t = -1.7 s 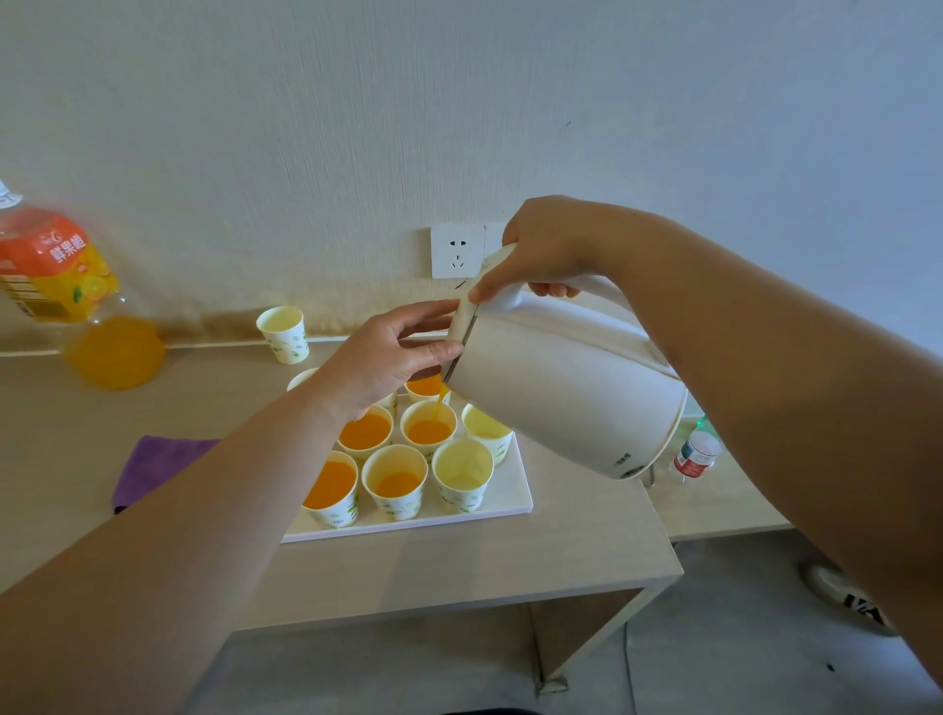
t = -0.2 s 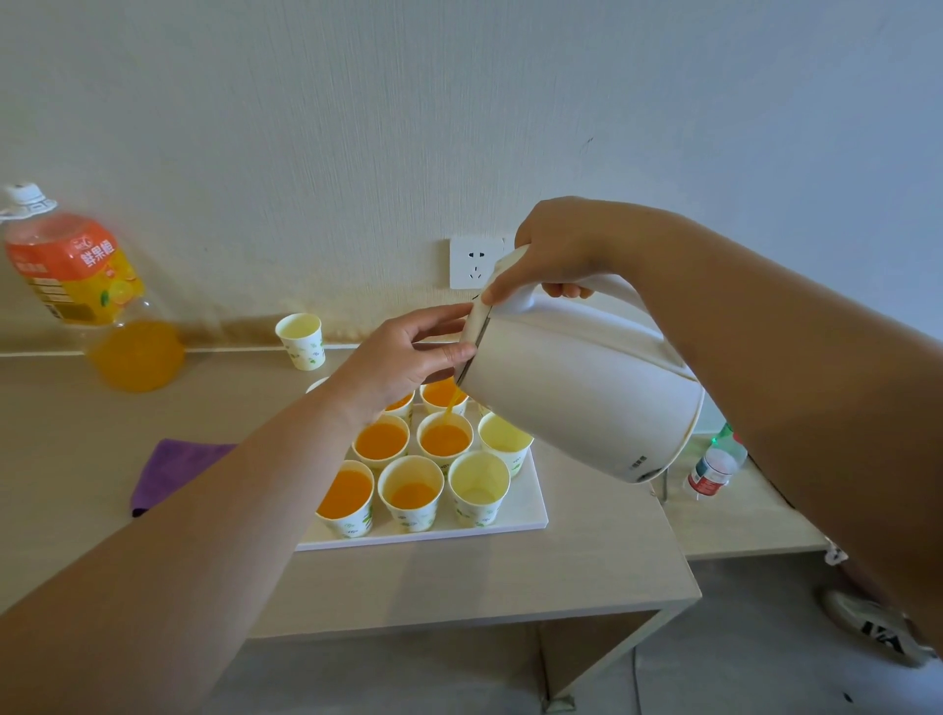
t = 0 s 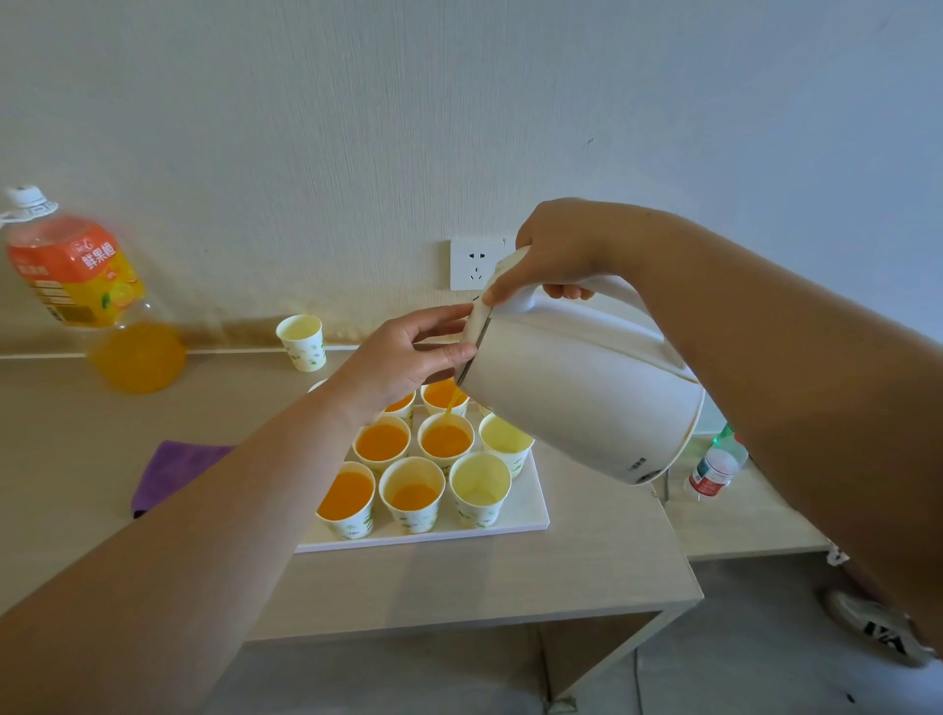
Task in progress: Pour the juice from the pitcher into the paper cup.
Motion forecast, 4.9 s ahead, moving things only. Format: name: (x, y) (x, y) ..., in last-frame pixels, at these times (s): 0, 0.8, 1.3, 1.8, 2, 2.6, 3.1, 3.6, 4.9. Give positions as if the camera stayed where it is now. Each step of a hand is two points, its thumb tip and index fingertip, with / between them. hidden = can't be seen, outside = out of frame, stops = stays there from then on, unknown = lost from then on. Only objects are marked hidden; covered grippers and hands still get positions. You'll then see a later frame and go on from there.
white electric kettle: (581, 380) (576, 391) (564, 390) (552, 401) (543, 430) (529, 482) (528, 490) (530, 486) (533, 472)
left hand: (473, 347)/(477, 306) (469, 360)/(473, 319) (469, 353)/(471, 314) (455, 349)/(462, 307) (442, 374)/(450, 330) (419, 428)/(429, 378) (415, 438)/(426, 390) (415, 434)/(424, 388) (408, 428)/(416, 384)
right hand: (481, 294)/(532, 289) (477, 309)/(524, 298) (485, 305)/(531, 300) (476, 297)/(530, 299) (458, 325)/(512, 321) (420, 377)/(484, 371) (414, 387)/(478, 379) (413, 385)/(475, 374) (401, 373)/(454, 337)

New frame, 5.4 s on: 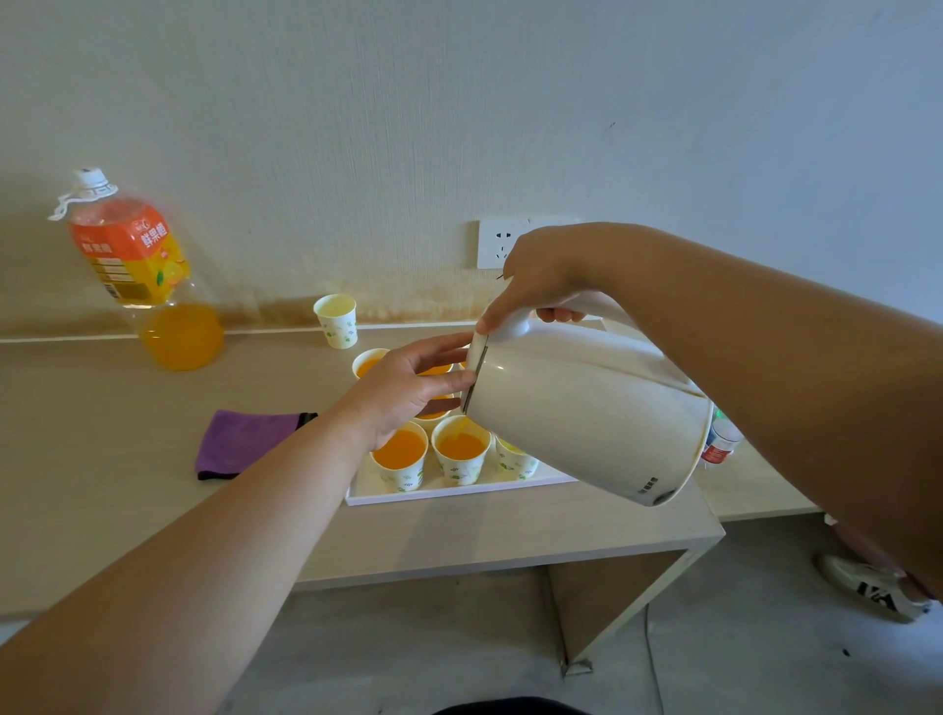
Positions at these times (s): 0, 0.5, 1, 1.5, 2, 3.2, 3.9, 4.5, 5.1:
white electric kettle: (589, 408) (580, 407) (580, 404) (588, 399) (588, 397) (590, 398) (649, 411) (636, 409) (641, 401)
left hand: (476, 375)/(481, 336) (467, 375)/(472, 335) (467, 372)/(473, 333) (474, 367)/(478, 329) (475, 367)/(478, 328) (492, 349)/(497, 311) (540, 379)/(543, 344) (526, 384)/(527, 350) (535, 379)/(526, 347)
right hand: (473, 323)/(511, 303) (467, 325)/(518, 312) (466, 322)/(517, 311) (473, 318)/(523, 305) (473, 317)/(525, 304) (504, 301)/(555, 305) (542, 326)/(600, 329) (518, 338)/(570, 332) (521, 331)/(577, 324)

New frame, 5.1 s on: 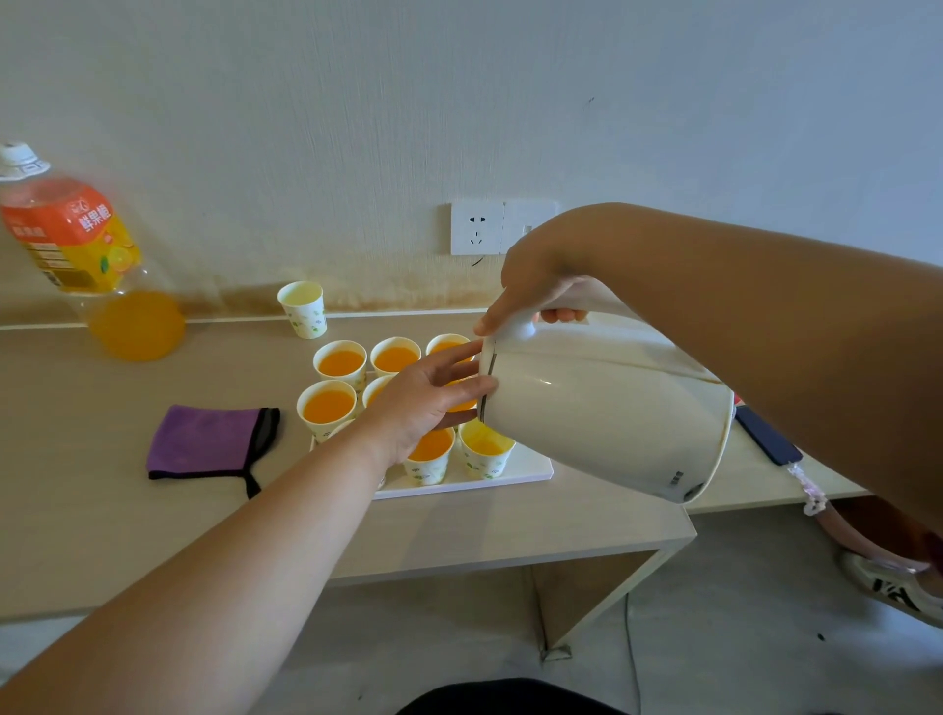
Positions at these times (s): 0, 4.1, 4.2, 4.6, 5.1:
white electric kettle: (604, 404) (582, 394) (583, 392) (499, 352) (305, 336)
left hand: (493, 379)/(488, 343) (460, 364)/(462, 337) (457, 351)/(458, 329) (396, 268)/(396, 249) (240, 141)/(272, 214)

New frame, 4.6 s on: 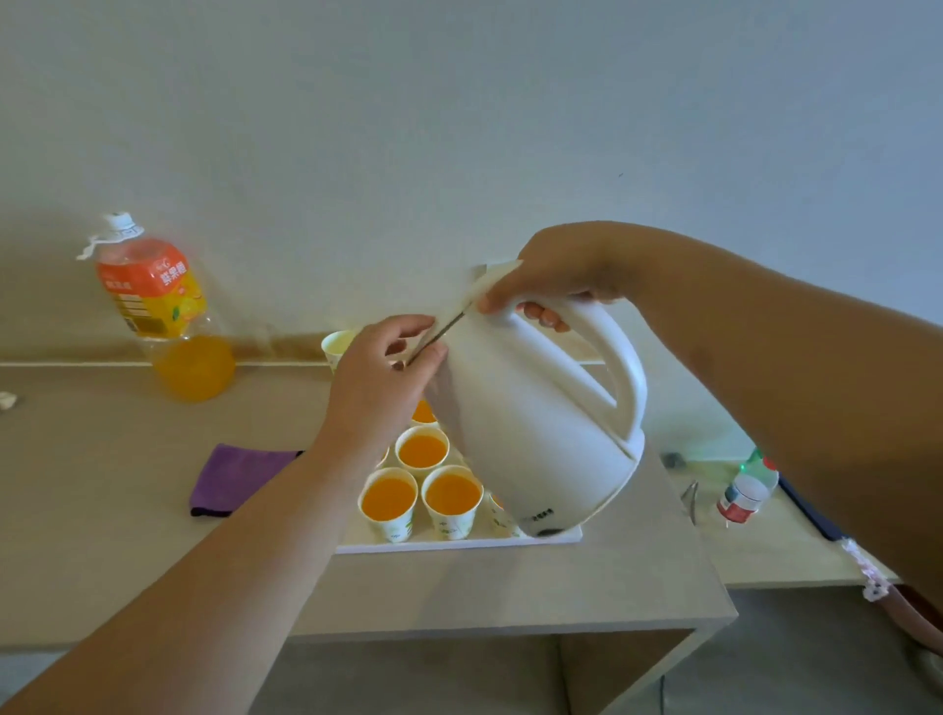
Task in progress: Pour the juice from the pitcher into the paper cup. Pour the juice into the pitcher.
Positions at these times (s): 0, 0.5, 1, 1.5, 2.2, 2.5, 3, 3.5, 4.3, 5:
white electric kettle: (530, 413) (349, 395) (182, 421) (239, 380) (298, 391) (290, 396) (286, 390) (268, 381) (266, 391) (266, 391)
large orange juice bottle: (164, 314) (164, 314) (164, 314) (164, 314) (164, 314) (164, 314) (164, 314) (164, 314) (168, 315) (91, 408)
white bottle cap: (119, 221) (119, 221) (119, 221) (119, 221) (119, 221) (119, 221) (119, 221) (119, 221) (117, 220) outside
left hand: (437, 333)/(439, 317) (313, 226)/(333, 285) (133, 302)/(152, 344) (168, 331)/(151, 333) (197, 364)/(207, 334) (192, 365)/(198, 335) (227, 341)/(236, 322) (193, 316)/(183, 288) (162, 275)/(147, 270) (63, 371)/(40, 341)
right hand: (482, 312)/(521, 318) (306, 306)/(323, 315) (130, 375)/(109, 372) (293, 329)/(278, 350) (304, 334)/(295, 347) (308, 347)/(294, 359) (307, 322)/(282, 338) (307, 315)/(295, 338) (97, 224)/(123, 213) outside/(30, 298)

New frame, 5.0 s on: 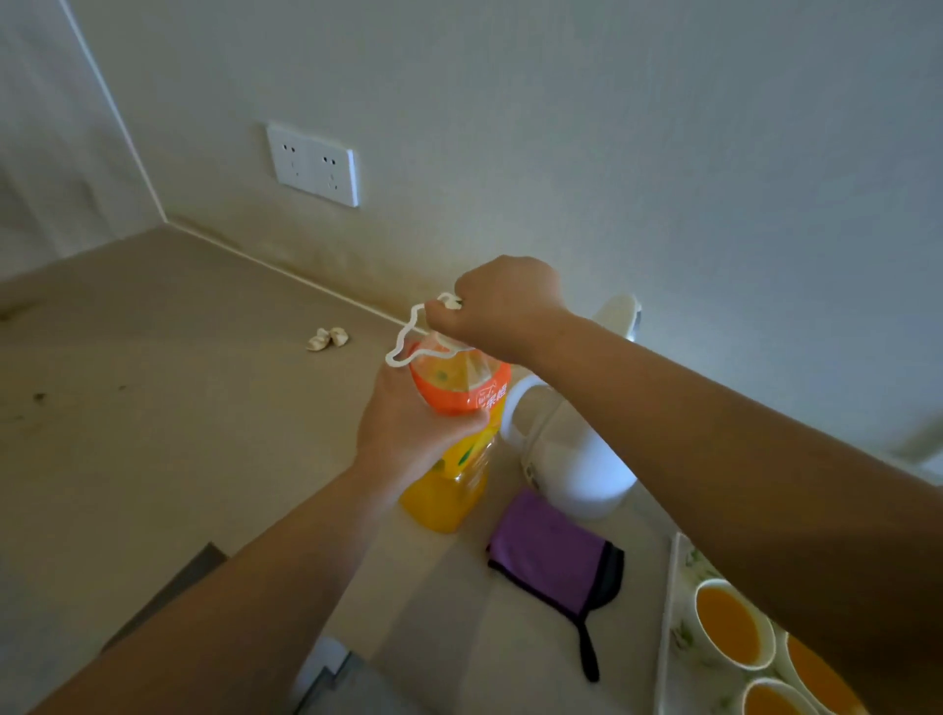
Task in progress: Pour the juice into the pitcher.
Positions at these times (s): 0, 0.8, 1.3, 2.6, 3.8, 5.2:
large orange juice bottle: (457, 431) (468, 469) (466, 473) (462, 480) (460, 481) (457, 470)
white bottle cap: (454, 302) hidden hidden hidden hidden (498, 621)
left hand: (489, 416)/(466, 362) (507, 464)/(458, 378) (507, 465)/(447, 382) (501, 477)/(445, 381) (502, 477)/(433, 384) (488, 493)/(416, 409)
right hand: (429, 290)/(483, 317) (425, 323)/(501, 344) (409, 331)/(503, 347) (425, 345)/(451, 321) (416, 344)/(484, 345) (483, 644)/(490, 575)

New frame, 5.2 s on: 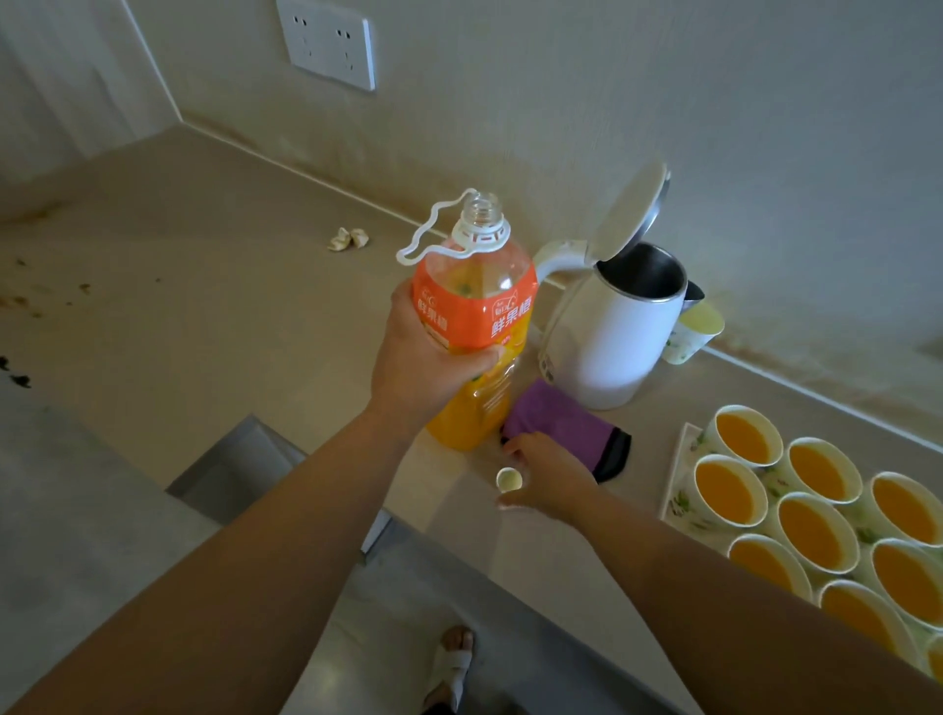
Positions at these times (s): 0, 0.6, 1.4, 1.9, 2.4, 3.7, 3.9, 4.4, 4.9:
large orange juice bottle: (473, 339) (497, 293) (862, 278) (864, 319) (872, 332) (852, 320) stops
left hand: (502, 354)/(434, 279) (500, 312)/(491, 192) (766, 167)/(748, 141) (859, 305)/(766, 220) (854, 326)/(757, 258) (810, 323)/(743, 273) (810, 323)/(751, 275) (810, 319)/(750, 270) (808, 317)/(741, 270)
right hand: (494, 500)/(503, 449) (490, 378)/(517, 258) (816, 331)/(889, 202) (832, 367)/(857, 247) (844, 373)/(857, 250) (841, 365)/(833, 248) stops

